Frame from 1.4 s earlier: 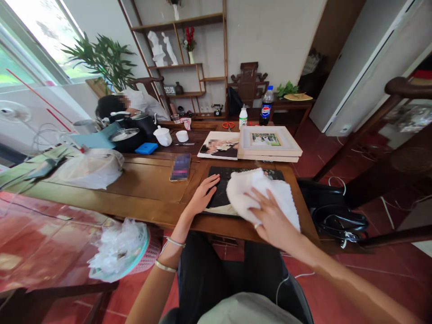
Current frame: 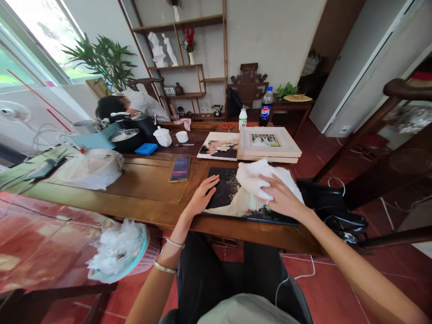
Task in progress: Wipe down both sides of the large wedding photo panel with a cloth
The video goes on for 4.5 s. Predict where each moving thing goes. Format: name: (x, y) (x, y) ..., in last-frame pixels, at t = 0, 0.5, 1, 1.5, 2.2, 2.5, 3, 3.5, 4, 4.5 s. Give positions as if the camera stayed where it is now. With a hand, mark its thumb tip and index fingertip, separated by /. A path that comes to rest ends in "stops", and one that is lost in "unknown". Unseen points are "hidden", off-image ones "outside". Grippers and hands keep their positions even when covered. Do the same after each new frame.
white cloth: (267, 182) (257, 186) (268, 196) (268, 173) (262, 183) (233, 202) (273, 184) (238, 171) (257, 195) (258, 175)
left hand: (216, 188)/(222, 179) (216, 187)/(222, 179) (216, 187)/(222, 179) (216, 188)/(222, 179) (216, 184)/(221, 177) (209, 179)/(216, 173) (219, 189)/(223, 180) stops
right hand: (262, 198)/(258, 196) (263, 205)/(254, 203) (278, 226)/(262, 223) (273, 191)/(260, 186) (248, 199)/(242, 192) (220, 232)/(212, 219) (261, 189)/(259, 188) (227, 177)/(227, 174) (254, 211)/(245, 205) (247, 185)/(242, 180)

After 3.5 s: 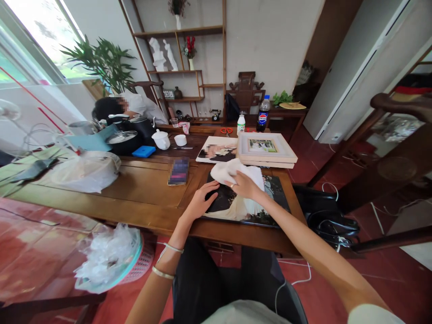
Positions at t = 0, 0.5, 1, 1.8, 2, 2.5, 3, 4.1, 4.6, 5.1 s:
white cloth: (237, 176) (255, 199) (257, 180) (266, 177) (259, 190) (264, 188) (261, 216) (255, 196) (271, 199) (260, 186)
right hand: (226, 181)/(226, 178) (252, 215)/(243, 209) (245, 189)/(240, 185) (255, 183)/(254, 182) (250, 204)/(243, 198) (260, 200)/(257, 197) (268, 247)/(258, 246) (256, 216)/(249, 214) (273, 220)/(267, 219) (253, 200)/(251, 196)

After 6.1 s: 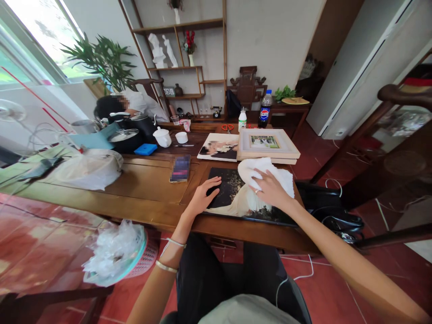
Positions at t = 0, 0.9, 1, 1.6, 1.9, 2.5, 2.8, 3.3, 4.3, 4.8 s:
white cloth: (265, 176) (266, 186) (254, 190) (261, 201) (252, 177) (263, 176) (276, 193) (268, 182) (271, 173) (259, 204)
right hand: (252, 186)/(248, 180) (251, 200)/(244, 188) (240, 207)/(232, 195) (264, 223)/(251, 216) (240, 177)/(235, 175) (255, 183)/(250, 178) (274, 212)/(265, 209) (263, 194)/(257, 190) (264, 184)/(261, 180) (267, 229)/(259, 229)

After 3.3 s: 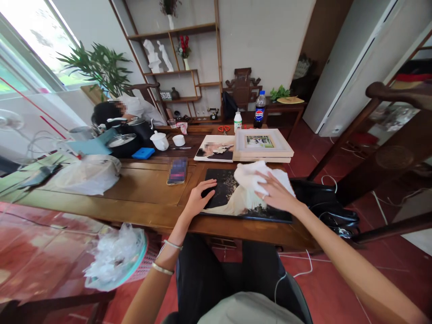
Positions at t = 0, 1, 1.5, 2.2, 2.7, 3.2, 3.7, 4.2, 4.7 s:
white cloth: (263, 181) (265, 172) (254, 202) (259, 204) (254, 172) (251, 206) (251, 180) (254, 188) (234, 187)
left hand: (214, 190)/(219, 184) (214, 190)/(218, 184) (214, 190)/(218, 184) (214, 190)/(218, 183) (214, 190)/(218, 183) (214, 190)/(218, 183) (214, 190)/(218, 183) (214, 190)/(218, 183) (206, 178)/(210, 168)
right hand: (258, 192)/(253, 189) (259, 182)/(256, 179) (262, 226)/(254, 226) (262, 230)/(256, 232) (250, 181)/(247, 177) (253, 236)/(240, 227) (245, 197)/(234, 188) (255, 207)/(240, 198) (228, 206)/(218, 198)

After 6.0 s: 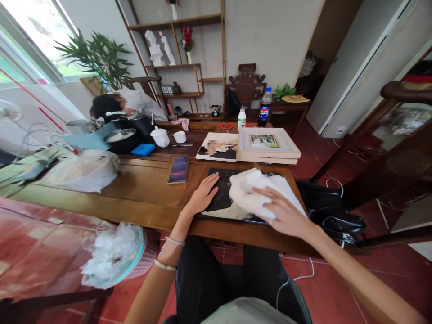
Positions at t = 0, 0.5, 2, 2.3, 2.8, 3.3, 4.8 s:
white cloth: (264, 193) (264, 198) (269, 176) (265, 215) (259, 173) (259, 216) (241, 199)
right hand: (264, 215)/(259, 214) (262, 223)/(256, 223) (260, 187)/(257, 185) (271, 245)/(266, 244) (256, 180)/(253, 177) (263, 246)/(255, 237) (237, 226)/(222, 216)

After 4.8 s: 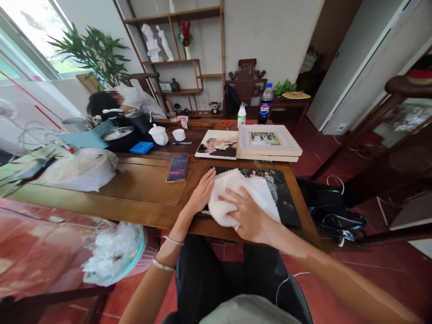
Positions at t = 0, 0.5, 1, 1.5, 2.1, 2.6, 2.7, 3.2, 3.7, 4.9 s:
white cloth: (242, 197) (263, 187) (234, 169) (272, 185) (260, 175) (257, 208) (258, 195) (268, 194) (264, 180) (250, 179)
right hand: (238, 225)/(222, 215) (265, 204)/(257, 199) (228, 174)/(221, 171) (273, 203)/(266, 199) (247, 190)/(244, 183) (267, 234)/(243, 225) (268, 217)/(254, 215) (273, 219)/(267, 221) (271, 191)/(269, 191) (244, 191)/(235, 187)

